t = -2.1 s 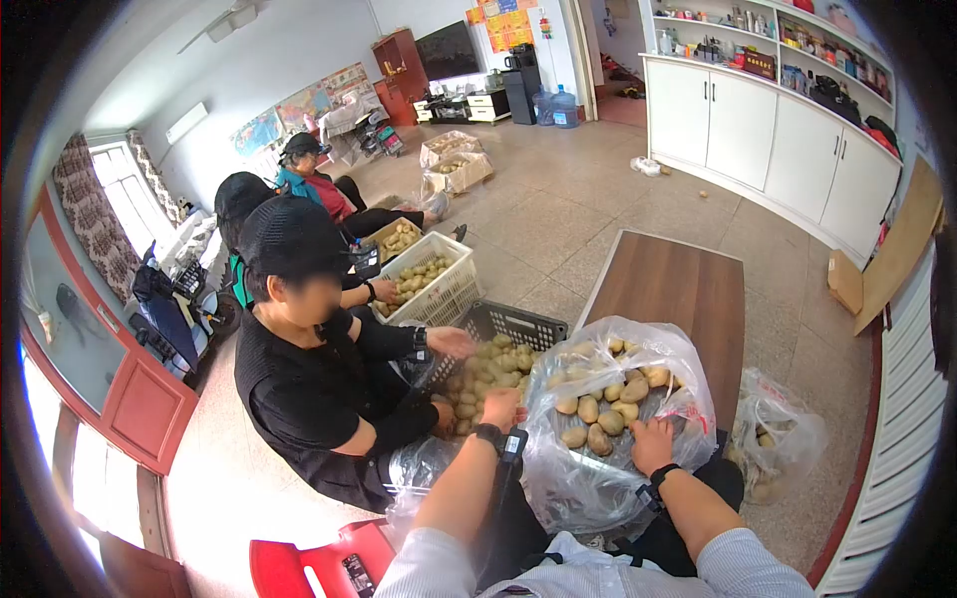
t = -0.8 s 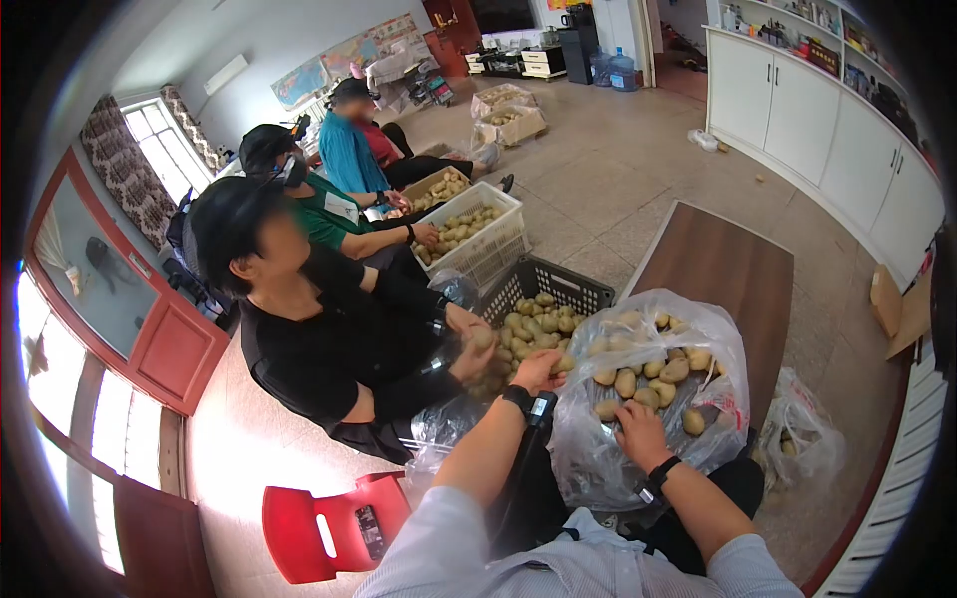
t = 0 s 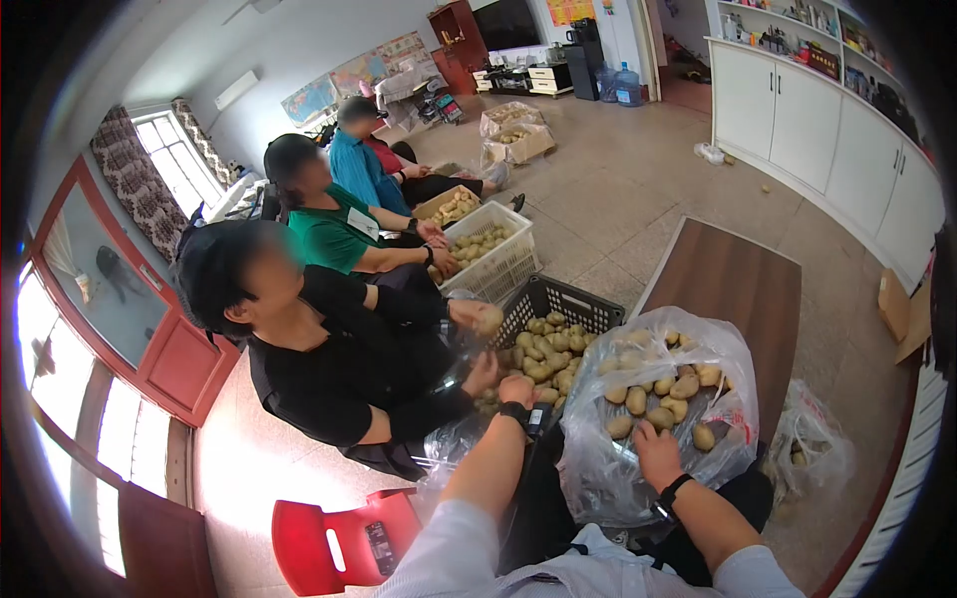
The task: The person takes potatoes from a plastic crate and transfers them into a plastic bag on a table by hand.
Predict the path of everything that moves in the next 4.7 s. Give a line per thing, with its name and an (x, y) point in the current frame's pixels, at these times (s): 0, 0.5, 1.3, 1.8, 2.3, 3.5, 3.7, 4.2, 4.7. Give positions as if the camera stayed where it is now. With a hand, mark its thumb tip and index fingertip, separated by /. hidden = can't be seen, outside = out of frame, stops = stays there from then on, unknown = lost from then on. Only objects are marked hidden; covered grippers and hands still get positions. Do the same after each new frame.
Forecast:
oblong brown potato: (659, 417) (661, 420) (629, 403) (610, 391) hidden hidden hidden hidden hidden
oval tan potato: (674, 407) (674, 407) (674, 407) (674, 407) (674, 407) (661, 420) (641, 415) (611, 393) (558, 376)
left hand: (525, 391)/(523, 392) (564, 370)/(565, 369) (609, 382)/(609, 389) (604, 377)/(604, 388) (551, 365)/(553, 374) (565, 368)/(565, 370) (607, 377)/(604, 381) (610, 374)/(615, 383) (548, 360)/(558, 369)
right hand: (644, 446)/(642, 436) (655, 453)/(651, 441) (628, 415)/(633, 393) (633, 424)/(642, 406) (663, 436)/(661, 418) (667, 418)/(662, 414) (654, 404)/(640, 413) (647, 417)/(651, 412) (680, 431)/(691, 415)

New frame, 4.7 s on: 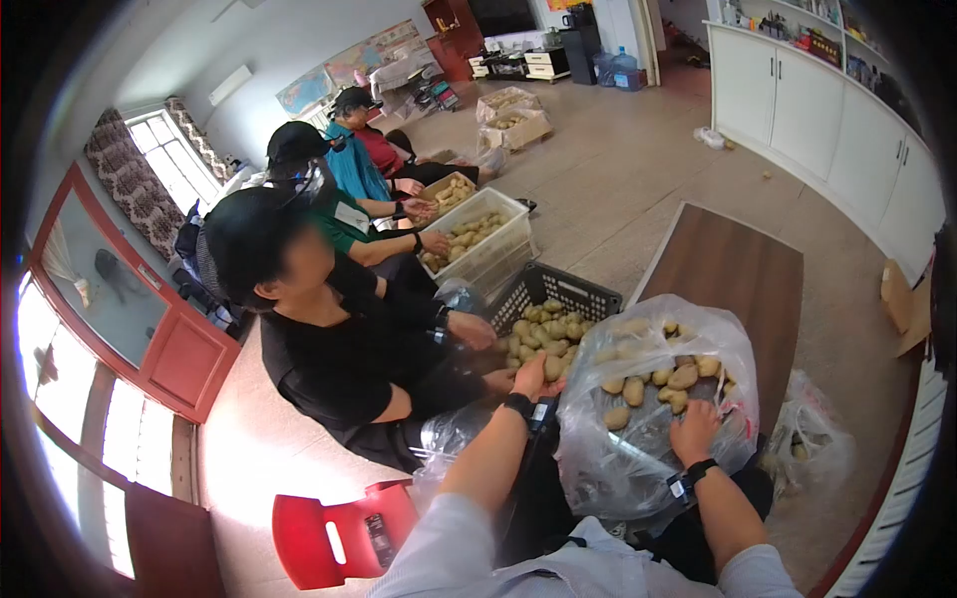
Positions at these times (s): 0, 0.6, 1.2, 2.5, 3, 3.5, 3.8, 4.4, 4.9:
round tan potato: hidden hidden hidden (586, 375) (547, 371) hidden hidden hidden hidden
left hand: (543, 349)/(554, 358) (534, 368)/(529, 359) (531, 381)/(521, 369) (587, 363)/(591, 363) (551, 367)/(547, 364) (540, 363)/(544, 364) (544, 365)/(541, 369) (541, 383)/(532, 378) (536, 385)/(531, 379)
right hand: (678, 423)/(689, 407) (694, 422)/(709, 404) (686, 422)/(699, 406) (677, 417)/(684, 413) (704, 406)/(721, 387) (699, 406)/(718, 386) (711, 397)/(727, 378) (718, 387)/(731, 378) (715, 381)/(730, 377)

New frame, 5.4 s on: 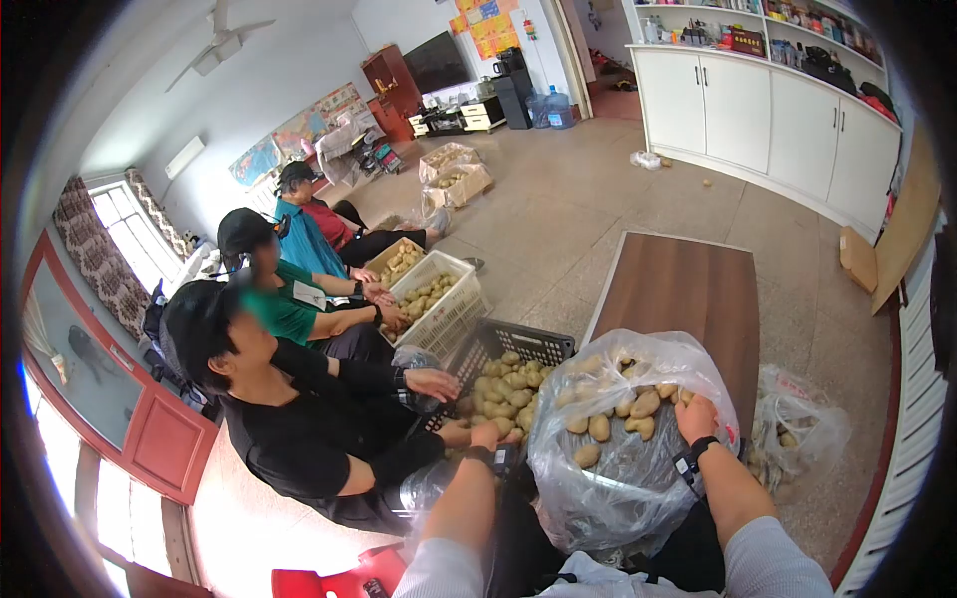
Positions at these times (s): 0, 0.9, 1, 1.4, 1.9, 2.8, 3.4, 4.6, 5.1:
large yellow potato: (683, 396) (673, 408) (672, 410) (667, 416) (646, 420) (591, 422) (503, 420) hidden hidden
left hand: (496, 436)/(493, 434) (490, 436)/(484, 434) (498, 432)/(492, 429) (527, 408)/(529, 408) (573, 419)/(574, 420) (585, 415)/(588, 414) (500, 418)/(501, 416) (504, 436)/(488, 435) (509, 429)/(503, 437)
right hand: (681, 404)/(692, 403) (666, 438)/(664, 424) (661, 436)/(663, 421) (659, 426)/(671, 409) (665, 407)/(654, 413) (655, 425)/(663, 426) (708, 413)/(711, 416) (681, 439)/(686, 421) (668, 443)/(669, 429)

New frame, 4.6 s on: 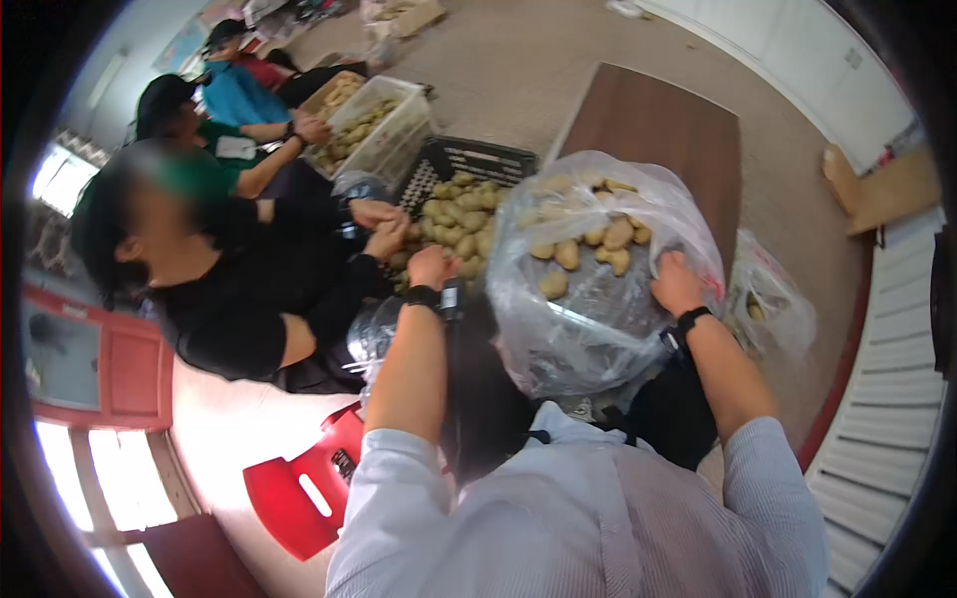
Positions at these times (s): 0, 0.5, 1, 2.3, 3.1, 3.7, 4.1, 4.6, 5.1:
left hand: (458, 264)/(441, 263) (465, 254)/(458, 264) (477, 254)/(477, 247) (515, 226)/(521, 236) (509, 228)/(515, 240) (511, 228)/(514, 239) stops
right hand: (661, 280)/(667, 261) (649, 281)/(650, 266) (639, 295)/(643, 266) unknown

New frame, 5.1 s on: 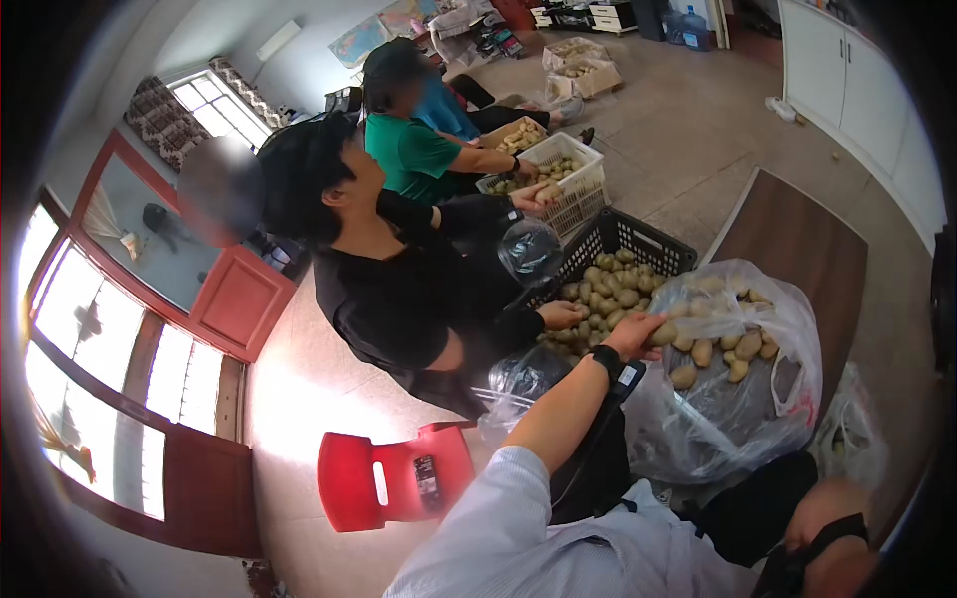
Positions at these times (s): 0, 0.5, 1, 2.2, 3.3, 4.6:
oblong tan potato: (664, 333) (637, 318) (628, 316) (599, 319) hidden hidden
left hand: (664, 314)/(662, 322) (639, 324)/(634, 308) (626, 327)/(624, 306) (595, 308)/(596, 314) (636, 315)/(635, 316) (623, 335)/(621, 329)
right hand: (806, 491)/(855, 441) (818, 470)/(866, 424) unknown

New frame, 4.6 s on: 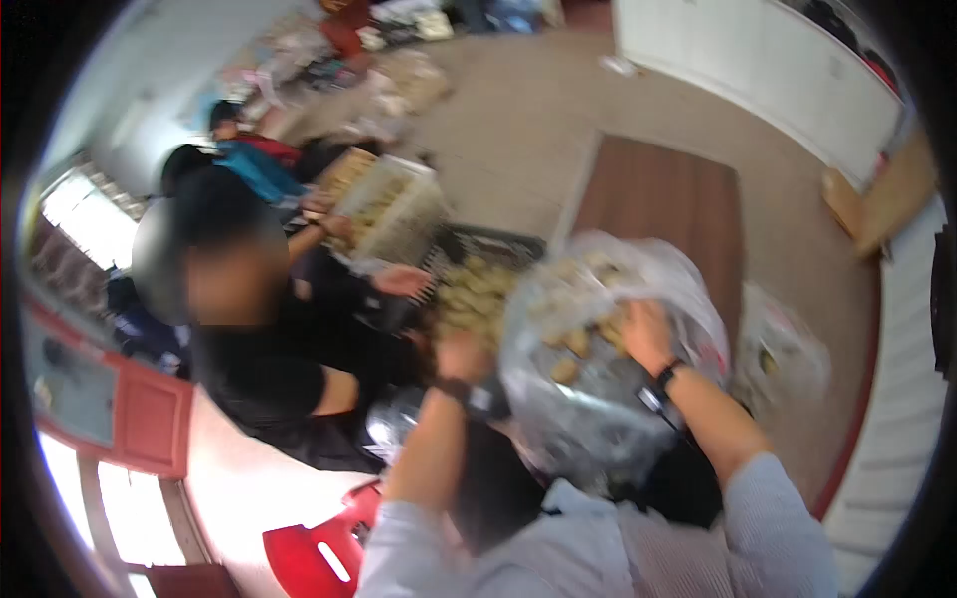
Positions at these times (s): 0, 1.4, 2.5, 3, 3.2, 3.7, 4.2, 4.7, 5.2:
plump tan potato: (564, 369) (564, 369) (564, 369) (564, 369) (564, 369) (586, 375) (545, 387) (478, 332) (377, 258)
left hand: (485, 352)/(481, 347) (499, 317)/(506, 320) (498, 334)/(497, 336) (504, 338)/(492, 334) (508, 337)/(496, 331) (548, 355)/(547, 353) (541, 352)/(559, 361) (467, 329)/(471, 323) (467, 348)/(462, 346)
right hand: (626, 321)/(629, 307) (609, 350)/(619, 318) (584, 285)/(601, 256) (560, 384)/(552, 378) (574, 385)/(566, 379) (600, 365)/(595, 365) (555, 369)/(560, 368) (615, 372)/(624, 359) (614, 396)/(618, 376)

